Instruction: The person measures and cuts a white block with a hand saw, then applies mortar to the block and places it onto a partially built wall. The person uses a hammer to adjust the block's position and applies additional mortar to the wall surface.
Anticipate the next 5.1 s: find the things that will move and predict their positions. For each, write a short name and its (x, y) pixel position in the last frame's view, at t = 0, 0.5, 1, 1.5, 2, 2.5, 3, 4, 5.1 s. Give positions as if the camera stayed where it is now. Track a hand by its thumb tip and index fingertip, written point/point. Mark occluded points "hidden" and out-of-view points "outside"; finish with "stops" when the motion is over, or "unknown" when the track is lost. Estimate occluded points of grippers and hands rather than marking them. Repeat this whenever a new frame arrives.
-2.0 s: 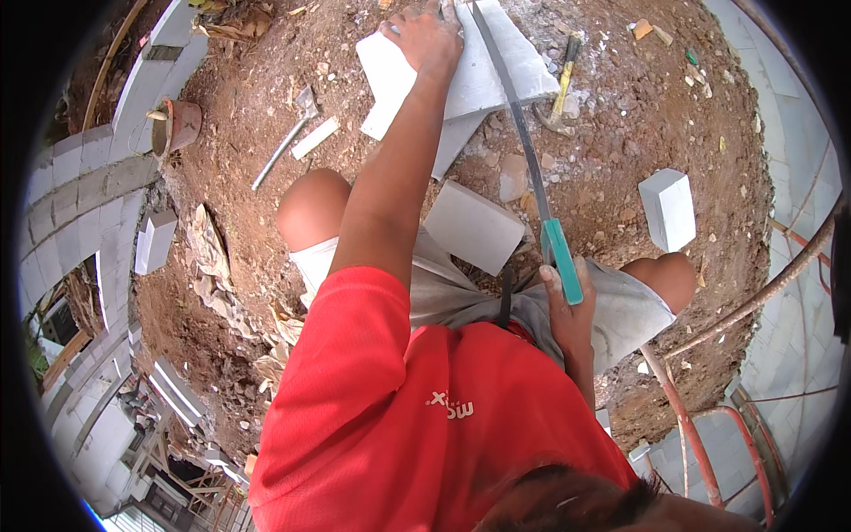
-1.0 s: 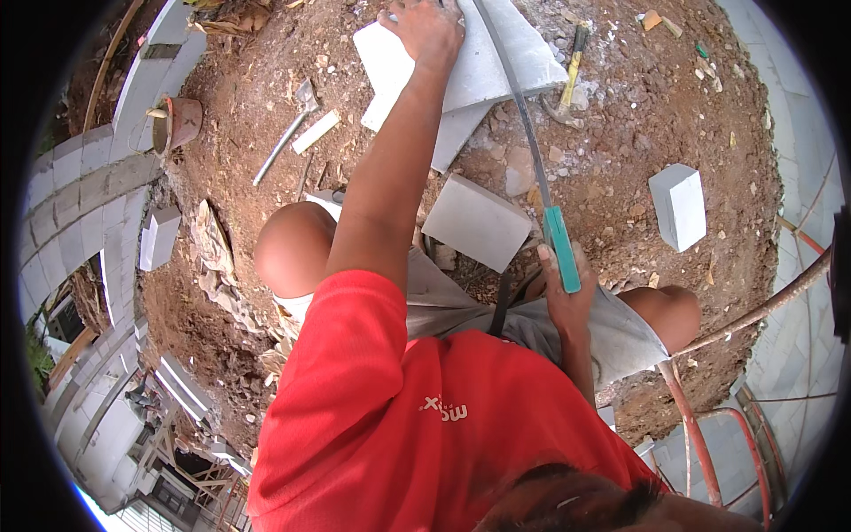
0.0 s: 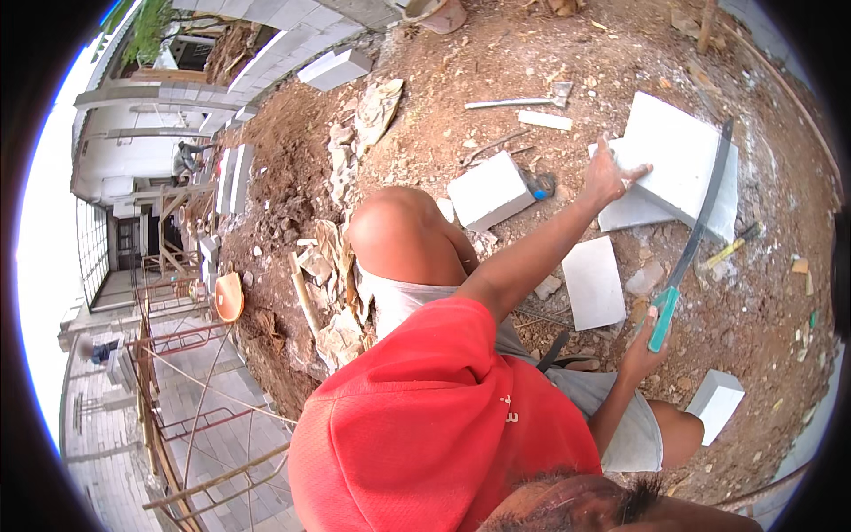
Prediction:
hand saw with green handle: (690, 250) (699, 239) (702, 243) (708, 237) (686, 243) (685, 238) (688, 240) (688, 237) (678, 286)
left hand: (647, 171)/(603, 138) (638, 223)/(603, 184) (662, 218)/(677, 184) (677, 198)/(687, 163) (661, 201)/(671, 169) (662, 191)/(672, 150) (661, 200)/(675, 147) (661, 200)/(675, 150) (660, 183)/(652, 106)
right hand: (650, 309)/(649, 309) (677, 316)/(681, 316) (678, 314)/(683, 313) (675, 314)/(677, 316) (646, 310)/(653, 314) (648, 317)/(651, 318) (648, 319)/(653, 323) (656, 314)/(662, 314) (638, 360)/(638, 368)

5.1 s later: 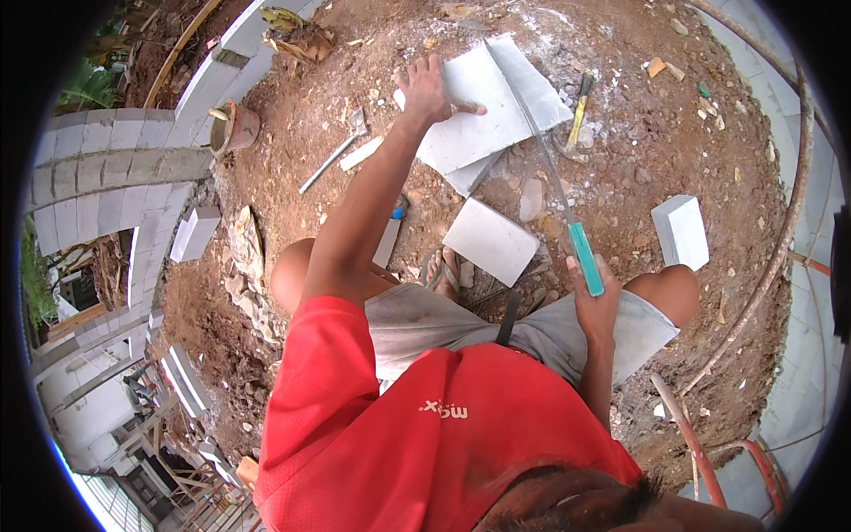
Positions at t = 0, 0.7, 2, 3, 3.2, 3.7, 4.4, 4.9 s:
hand saw with green handle: (556, 180) (595, 231) (496, 110) (510, 154) (485, 93) (490, 95) (497, 99) (482, 75)
large white block: (481, 104) (484, 113) (450, 87) (443, 78) (454, 77) (448, 78) stops
left hand: (483, 116)/(434, 62) (480, 111)/(455, 63) (460, 53)/(424, 48) (428, 49)/(434, 43) (443, 41)/(426, 33) (434, 49)/(411, 35) (445, 47)/(428, 32) (449, 44)/(428, 31)
right hand: (573, 263)/(580, 270) (619, 328)/(623, 323) (511, 179)/(527, 181) (519, 219)/(533, 217) (499, 151)/(521, 156) (499, 164)/(519, 159) (513, 156)/(528, 157) (509, 137)/(523, 132)

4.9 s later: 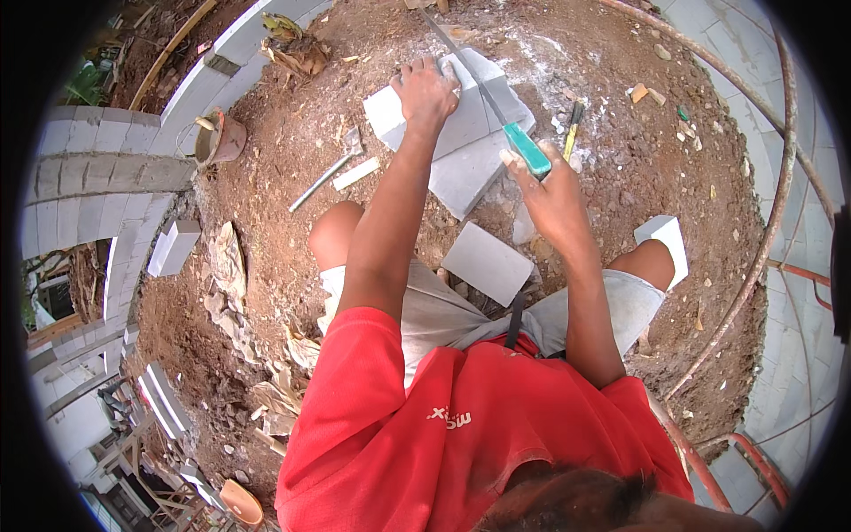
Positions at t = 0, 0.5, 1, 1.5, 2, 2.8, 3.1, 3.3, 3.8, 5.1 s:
hand saw with green handle: (495, 109) (494, 128) (505, 164) (488, 107) (493, 102) (514, 151) (485, 116) (506, 140) (500, 131) (513, 178)
left hand: (452, 71)/(431, 56) (437, 66)/(417, 57) (436, 63)/(433, 57) (456, 89)/(429, 48) (457, 96)/(434, 44) (446, 95)/(424, 48) (448, 101)/(426, 51) (451, 104)/(431, 51) (462, 106)/(446, 58) (438, 97)/(424, 52)
right hand: (518, 170)/(529, 165) (517, 194)/(531, 190) (524, 223)/(533, 219) (509, 162)/(529, 156) (526, 158)/(544, 146) (541, 212)/(555, 189) (514, 175)/(533, 158) (526, 192)/(541, 174) (521, 185)/(538, 174) (529, 240)/(545, 228)

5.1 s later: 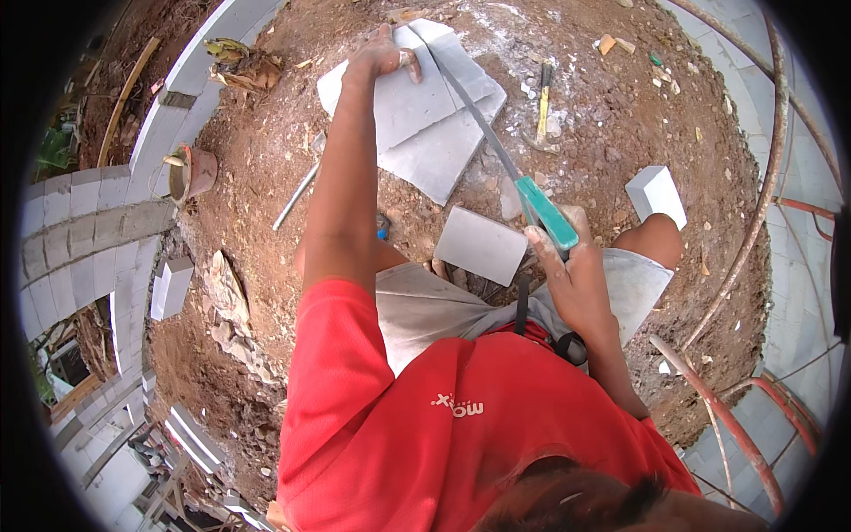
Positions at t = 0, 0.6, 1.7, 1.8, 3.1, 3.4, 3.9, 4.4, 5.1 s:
hand saw with green handle: (501, 156) (477, 88) (477, 120) (485, 131) (471, 89) (499, 131) (495, 129) (491, 114) (481, 120)
large white block: (406, 86) (432, 84) (407, 92) (403, 89) (421, 88) (413, 86) (415, 89) (418, 88) (406, 91)
left hand: (413, 78)/(392, 34) (442, 80)/(417, 26) (414, 76)/(391, 32) (411, 73)/(388, 31) (428, 68)/(407, 21) (425, 81)/(417, 27) (424, 78)/(420, 23) (423, 80)/(420, 25) (411, 77)/(412, 31)
right hand: (526, 220)/(542, 205) (491, 128)/(515, 111) (504, 176)/(521, 166) (514, 187)/(528, 176) (497, 136)/(517, 127) (524, 189)/(541, 175) (517, 181)/(535, 172) (510, 169)/(528, 162) (505, 175)/(523, 167)

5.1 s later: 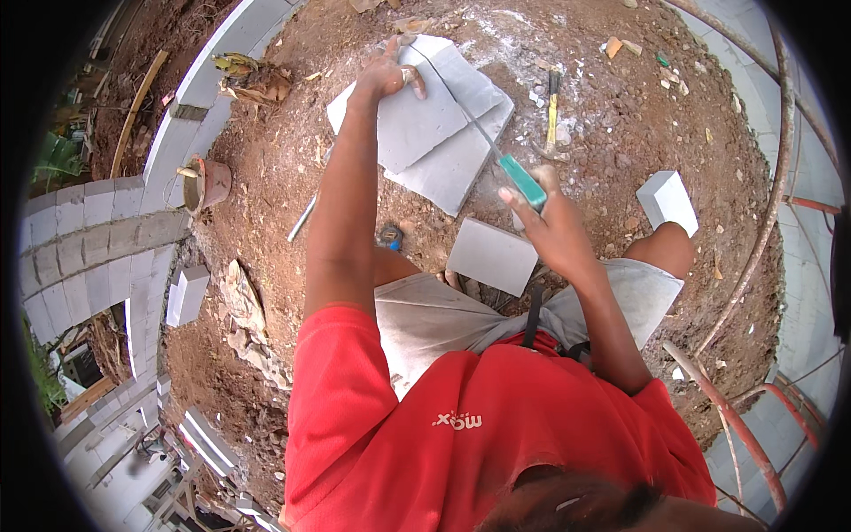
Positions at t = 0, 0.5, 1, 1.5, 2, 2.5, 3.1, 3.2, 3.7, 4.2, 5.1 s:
hand saw with green handle: (485, 137) (494, 151) (499, 158) (507, 164) (511, 169) (518, 176) (511, 161) (490, 115) (479, 113) (479, 110) (495, 128)
large white block: (412, 106) (410, 107) (412, 107) (412, 107) (414, 106) (417, 106) (421, 106) (435, 100) (431, 102) (426, 103) (435, 103)
left hand: (417, 92)/(416, 46) (421, 92)/(419, 36) (421, 94)/(422, 37) (417, 96)/(420, 41) (421, 92)/(421, 35) (417, 84)/(418, 40) (424, 90)/(426, 37) (437, 93)/(437, 35) (446, 94)/(435, 38) (440, 88)/(436, 43) (442, 97)/(438, 37)
right hand: (511, 193)/(529, 182) (517, 207)/(536, 196) (524, 213)/(541, 195) (528, 217)/(542, 208) (531, 221)/(546, 209) (541, 234)/(556, 223) (531, 216)/(546, 205) (503, 164)/(524, 161) (502, 156)/(520, 156) (503, 152)/(524, 150) (510, 169)/(524, 168)

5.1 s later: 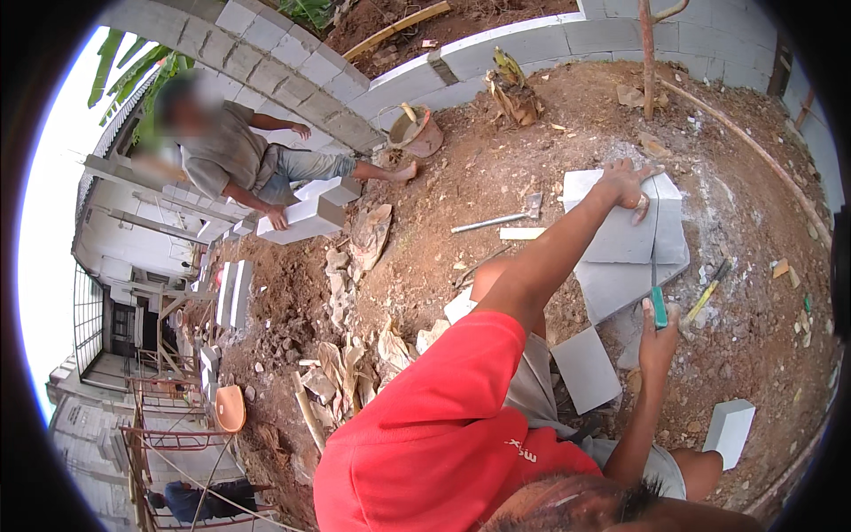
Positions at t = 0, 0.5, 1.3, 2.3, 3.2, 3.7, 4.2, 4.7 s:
hand saw with green handle: (654, 269) (650, 267) (650, 287) (645, 264) (647, 274) (647, 279) (658, 267) (646, 183)
large white block: (622, 219) (618, 218) (612, 219) (614, 219) (597, 220) (602, 221) (603, 237) (546, 263)
left hand: (630, 218)/(652, 167) (622, 208)/(648, 163) (619, 199)/(650, 159) (611, 191)/(649, 159) (604, 202)/(622, 154) (612, 218)/(627, 163) (620, 261)/(629, 197) (556, 282)/(507, 220)
right hand: (645, 306)/(654, 313) (637, 302)/(651, 310) (634, 331)/(648, 336) (629, 309)/(641, 316) (636, 319)/(645, 322) (637, 320)/(646, 323) (663, 366)/(670, 366) (674, 443)/(671, 428)

